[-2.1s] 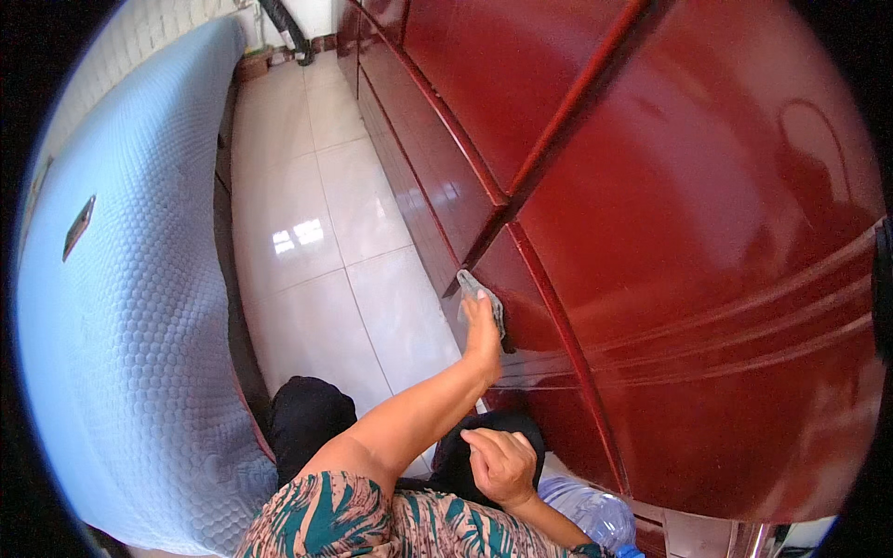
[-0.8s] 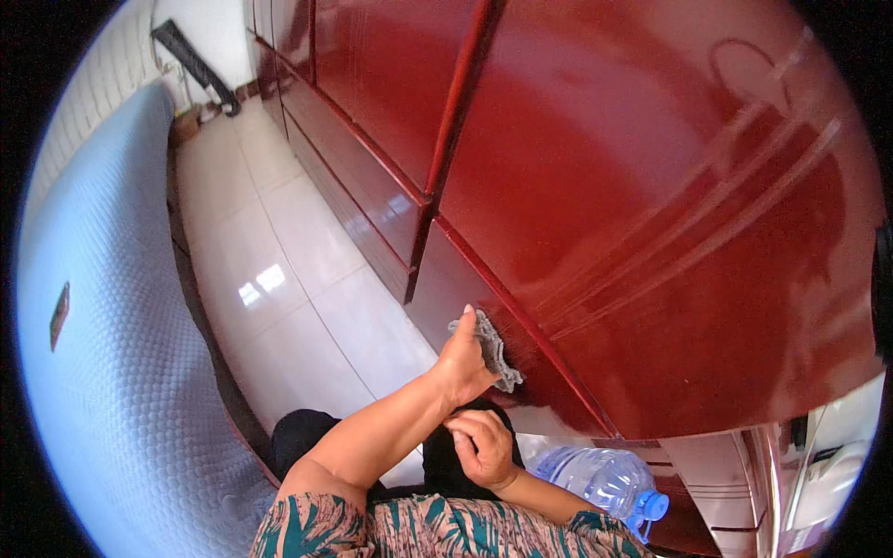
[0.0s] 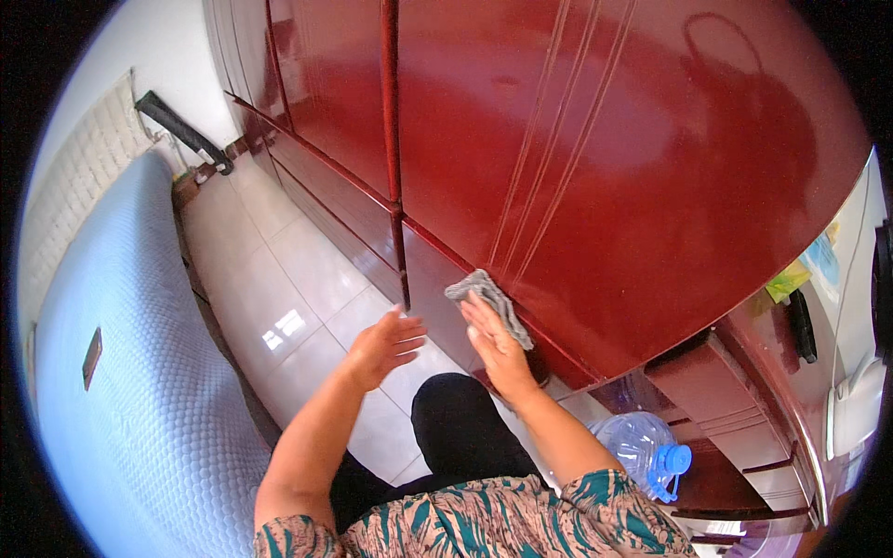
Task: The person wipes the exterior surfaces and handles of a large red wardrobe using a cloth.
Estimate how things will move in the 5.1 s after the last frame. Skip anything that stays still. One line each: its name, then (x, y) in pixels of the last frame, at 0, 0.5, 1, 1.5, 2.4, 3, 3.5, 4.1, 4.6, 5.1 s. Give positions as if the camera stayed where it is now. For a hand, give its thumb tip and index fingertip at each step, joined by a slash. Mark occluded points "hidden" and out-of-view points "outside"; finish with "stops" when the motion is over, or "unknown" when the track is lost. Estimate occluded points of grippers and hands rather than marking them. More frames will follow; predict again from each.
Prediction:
gray cleaning cloth: (490, 304) (551, 353) (472, 345) (529, 406) (440, 291) (429, 305) (444, 331) (493, 290) (522, 376) (563, 364)
left hand: (396, 306)/(420, 322) (340, 348)/(357, 346) (347, 350)/(362, 351) (349, 352)/(364, 352) (356, 351)/(372, 350) (359, 351)/(375, 349) (362, 356)/(379, 352) (348, 349)/(362, 347) (340, 352)/(351, 349) (334, 354)/(345, 352)
right hand: (471, 332)/(473, 295) (538, 383)/(538, 345) (457, 359)/(456, 345) (514, 421)/(518, 408) (423, 301)/(424, 286) (414, 318)/(417, 304) (428, 353)/(433, 334) (479, 321)/(488, 277) (512, 400)/(513, 376) (581, 368)/(552, 368)

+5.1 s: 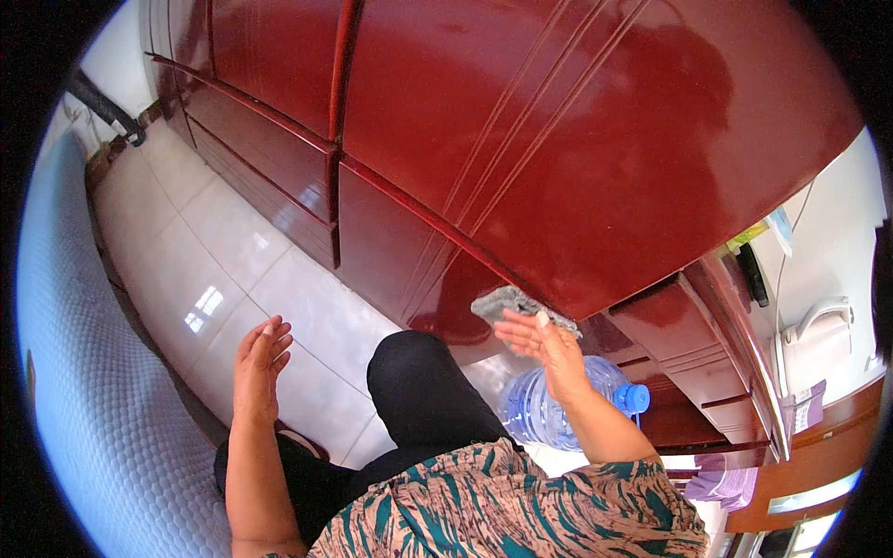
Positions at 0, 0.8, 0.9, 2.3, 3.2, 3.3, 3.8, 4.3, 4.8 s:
gray cleaning cloth: (519, 310) (459, 349) (458, 350) (469, 315) (431, 256) (399, 234) (356, 261) (374, 300) (466, 354)
left hand: (267, 326)/(277, 321) (270, 333)/(279, 328) (271, 333)/(280, 328) (291, 322)/(299, 316) (284, 328)/(293, 322) (285, 327)/(294, 321) (293, 324)/(303, 316) (294, 332)/(303, 322) (287, 325)/(297, 318)
right hand: (541, 312)/(506, 315) (453, 347)/(453, 362) (450, 348)/(450, 362) (484, 312)/(461, 313) (442, 253)/(415, 255) (406, 231)/(383, 233) (344, 274)/(345, 262) (371, 295)/(379, 304) (465, 353)/(454, 362)

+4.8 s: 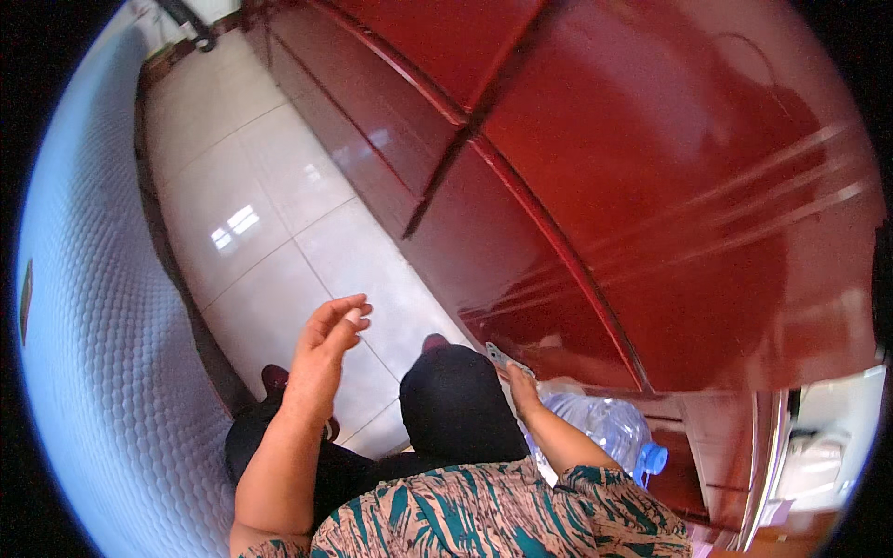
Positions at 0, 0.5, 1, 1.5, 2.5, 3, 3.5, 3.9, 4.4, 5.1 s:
gray cleaning cloth: (508, 361) (591, 371) (575, 375) (454, 384) (505, 353) (585, 363) (570, 403) (574, 408) (571, 436) (607, 411)
left hand: (355, 312)/(364, 301) (334, 309)/(341, 296) (405, 363)/(402, 310) (398, 363)/(413, 321) (403, 370)/(417, 344) (394, 366)/(403, 335) (386, 360)/(394, 330) (421, 367)/(425, 337) (586, 415)/(583, 410) (618, 366)/(610, 377)
right hand: (508, 362)/(493, 365) (600, 379)/(572, 382) (558, 409)/(547, 398) (441, 439)/(437, 402) (532, 388)/(523, 360) (604, 388)/(612, 359) (596, 423)/(597, 401) (591, 430)/(592, 413) (599, 438)/(602, 402) (639, 400)/(645, 393)

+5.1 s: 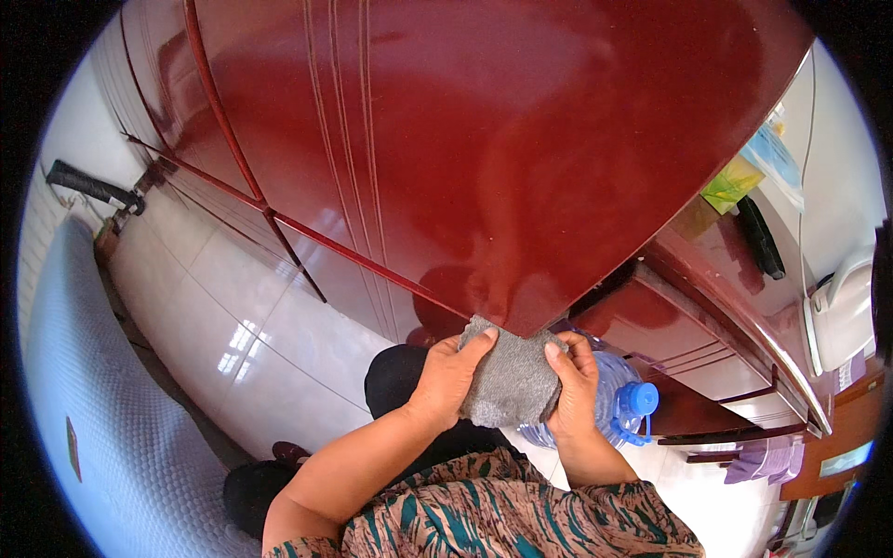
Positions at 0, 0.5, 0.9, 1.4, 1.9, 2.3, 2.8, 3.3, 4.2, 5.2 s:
gray cleaning cloth: (511, 377) (485, 367) (457, 347) (389, 304) (315, 262) (319, 267) (454, 345) (498, 357) (360, 322) (316, 250)
left hand: (490, 329)/(500, 341) (477, 318)/(492, 337) (442, 300)/(452, 324) (367, 259)/(379, 280) (299, 223)/(311, 244) (310, 228)/(320, 250) (441, 295)/(447, 323) (488, 311)/(492, 337) (350, 308)/(352, 303) (351, 258)/(309, 245)
right hand: (548, 351)/(557, 340) (523, 373)/(524, 335) (482, 379)/(493, 316) (407, 339)/(416, 272) (335, 295)/(340, 233) (343, 300)/(345, 234) (473, 374)/(484, 304) (513, 381)/(525, 322) (478, 407)/(469, 371) (353, 461)/(341, 457)

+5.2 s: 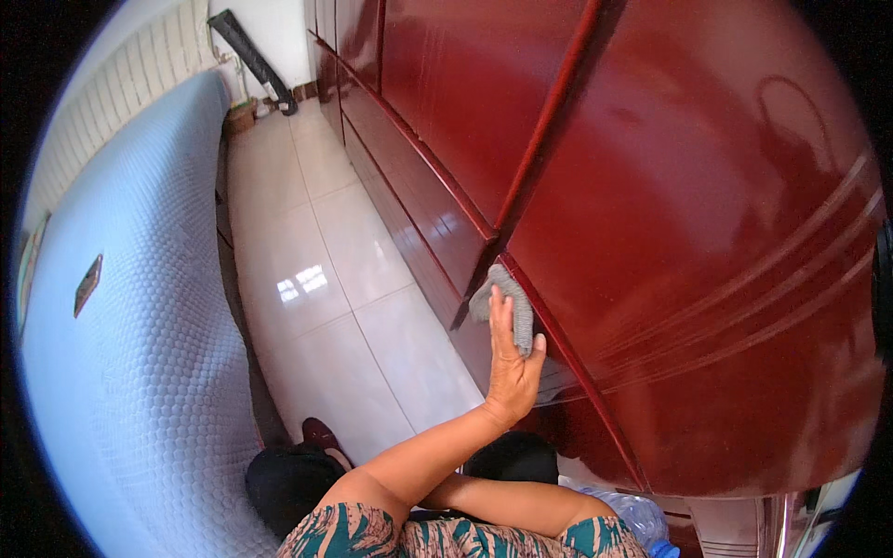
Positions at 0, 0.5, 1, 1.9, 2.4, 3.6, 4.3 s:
gray cleaning cloth: (508, 306) (471, 365) (469, 365) (558, 399) (566, 445) (534, 451) (531, 449)
left hand: (538, 335)/(504, 296) (467, 343)/(470, 350) (471, 351)/(476, 362) (565, 380)/(567, 373) (566, 398)/(563, 421) (323, 381)/(332, 379) (345, 384)/(358, 382)
right hand: (391, 486)/(378, 473) (419, 508)/(421, 502) (430, 503)/(433, 501) (406, 502)/(395, 490) (529, 484)/(522, 475) (530, 474)/(532, 455) (524, 470)/(528, 453)

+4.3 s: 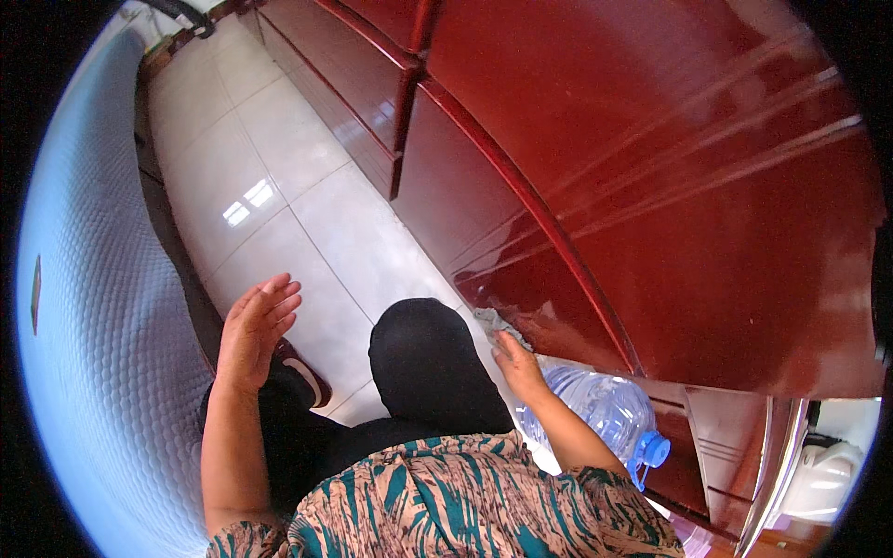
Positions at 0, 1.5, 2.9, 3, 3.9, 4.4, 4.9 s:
gray cleaning cloth: (498, 328) (412, 202) (451, 255) (447, 256) (380, 194) (420, 245) (431, 263)
left hand: (267, 283)/(286, 277) (315, 296)/(333, 287) (441, 242)/(432, 238) (438, 245)/(431, 242) (374, 189)/(370, 178) (429, 251)/(422, 240) (432, 268)/(429, 250)
right hand: (493, 352)/(495, 332) (406, 235)/(409, 196) (419, 333)/(427, 299) (413, 332)/(420, 301) (421, 352)/(421, 330) (420, 351)/(418, 331) (413, 354)/(415, 335)

